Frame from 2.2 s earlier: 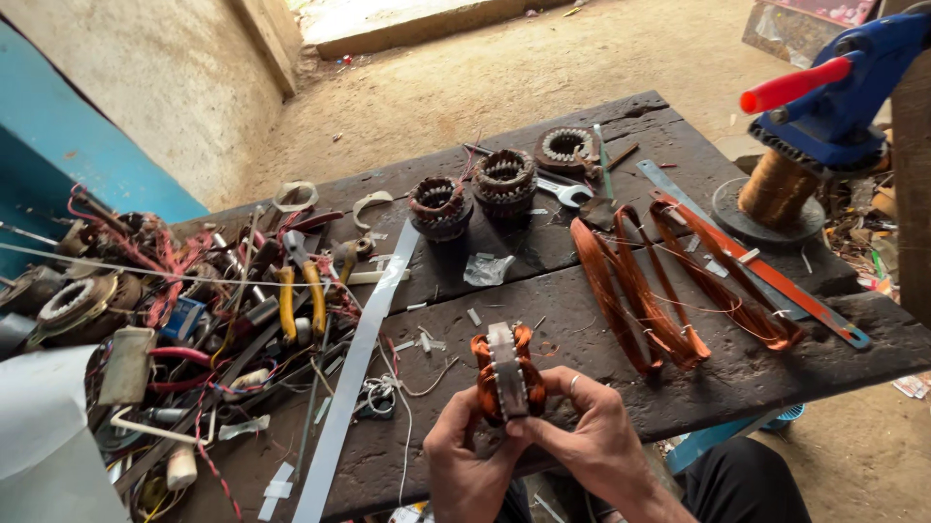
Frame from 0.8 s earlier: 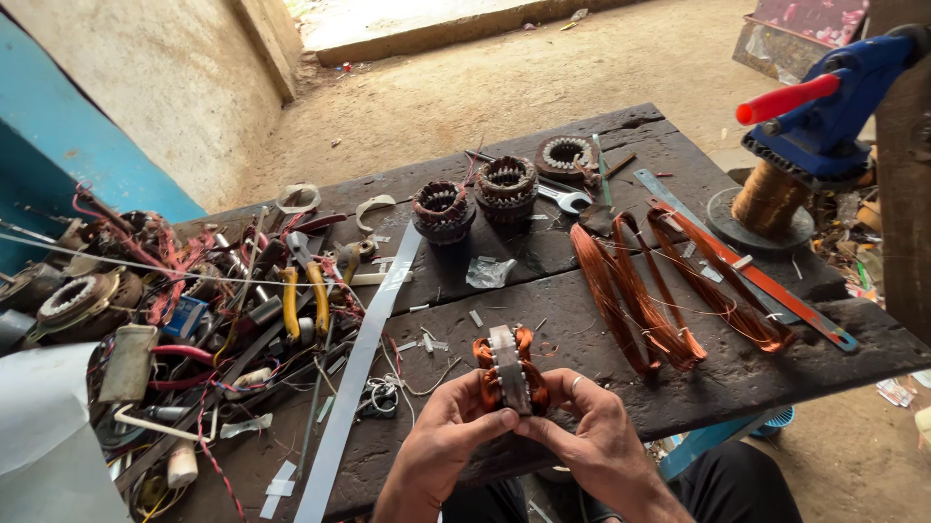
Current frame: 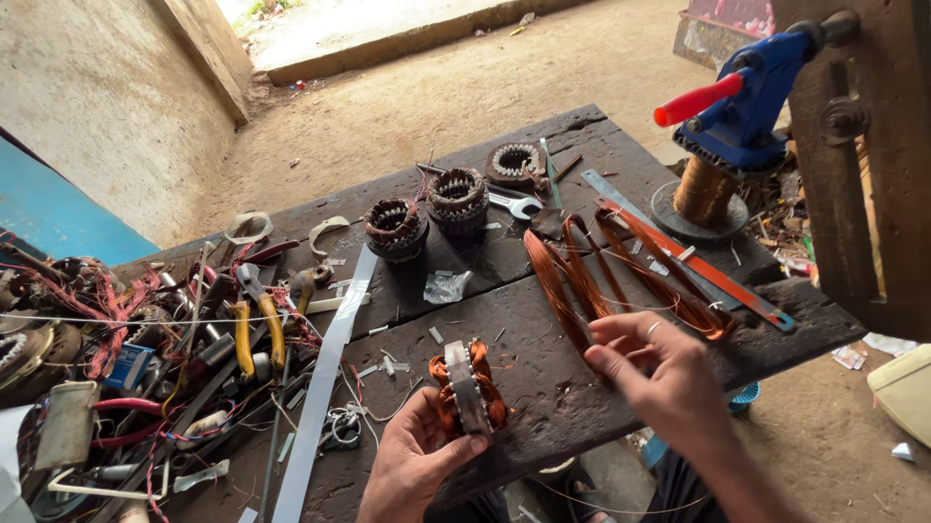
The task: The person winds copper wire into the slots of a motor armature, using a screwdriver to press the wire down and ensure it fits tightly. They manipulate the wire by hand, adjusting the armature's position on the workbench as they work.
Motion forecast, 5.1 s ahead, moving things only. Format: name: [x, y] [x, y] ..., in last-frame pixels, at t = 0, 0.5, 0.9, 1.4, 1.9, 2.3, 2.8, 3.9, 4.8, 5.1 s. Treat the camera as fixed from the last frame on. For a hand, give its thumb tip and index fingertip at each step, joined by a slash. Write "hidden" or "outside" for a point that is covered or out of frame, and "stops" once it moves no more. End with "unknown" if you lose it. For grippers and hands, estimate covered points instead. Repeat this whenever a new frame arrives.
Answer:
long copper wire coil: [560, 298] [560, 298] [560, 298] [560, 298] [560, 298] [560, 298] [557, 309] [571, 370] [668, 415] [662, 430]
left hand: [481, 441]/[467, 405] [479, 448]/[455, 389] [428, 465]/[408, 434] [407, 463]/[395, 450] [410, 462]/[399, 455] [417, 456]/[406, 453] [430, 446]/[417, 444] [569, 367]/[561, 326] [549, 365]/[568, 360] [580, 376]/[576, 334]
right hand: [591, 355]/[592, 333] [564, 274]/[575, 267] [615, 276]/[613, 267] [664, 397]/[657, 377] [727, 339]/[730, 320] [677, 252]/[674, 244] [512, 251]/[538, 252] [569, 402]/[583, 385] [679, 385]/[646, 367] [655, 388]/[652, 373]

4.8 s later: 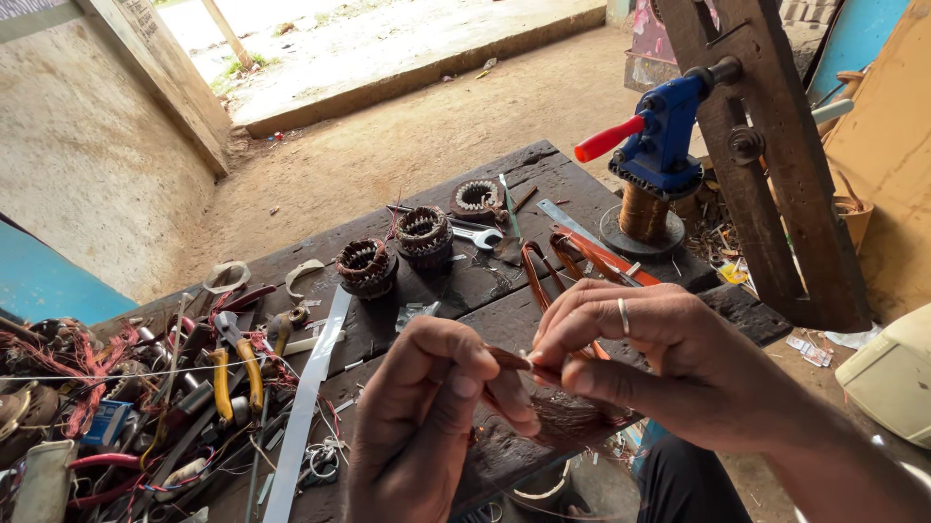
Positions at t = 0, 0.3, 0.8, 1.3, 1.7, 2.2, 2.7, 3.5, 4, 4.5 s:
long copper wire coil: [557, 402] [554, 415] [530, 412] [545, 431] [551, 448] [549, 474] [533, 444] [535, 425] [521, 413] [525, 465]
left hand: [466, 373]/[483, 367] [490, 379]/[490, 345] [532, 381]/[487, 327] [502, 420]/[500, 330] [501, 385]/[522, 351] [484, 377]/[522, 382] [404, 372]/[445, 366] [372, 394]/[406, 388] [365, 364]/[396, 355] [453, 406]/[484, 400]
right hand: [569, 378]/[549, 366] [556, 384]/[556, 372] [544, 389]/[545, 374] [554, 396]/[550, 380] [557, 411]/[554, 394] [559, 446]/[519, 404] [617, 464]/[569, 439] [677, 388]/[657, 408] [671, 409]/[650, 426] [574, 461]/[567, 457]

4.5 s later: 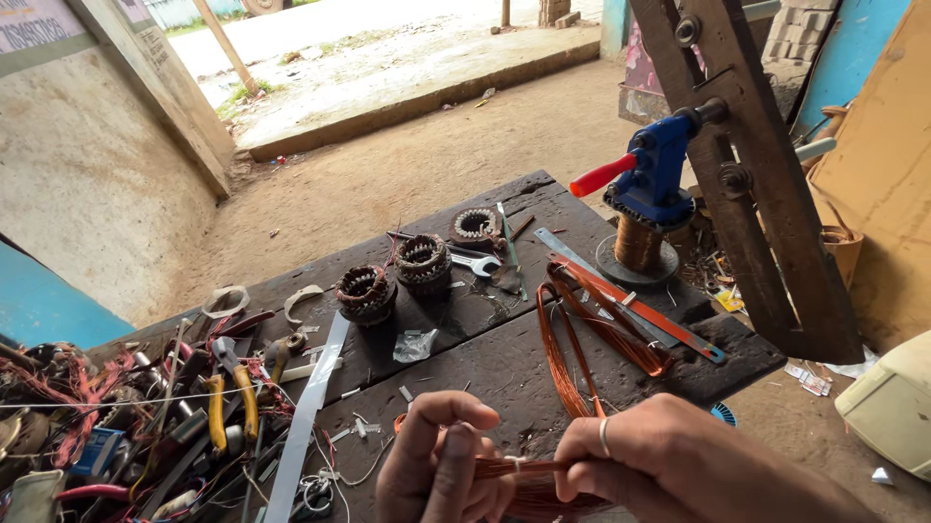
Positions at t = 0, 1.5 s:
left hand: [461, 426]/[491, 421] [364, 441]/[378, 511]
right hand: [579, 484]/[572, 480] [695, 469]/[681, 491]

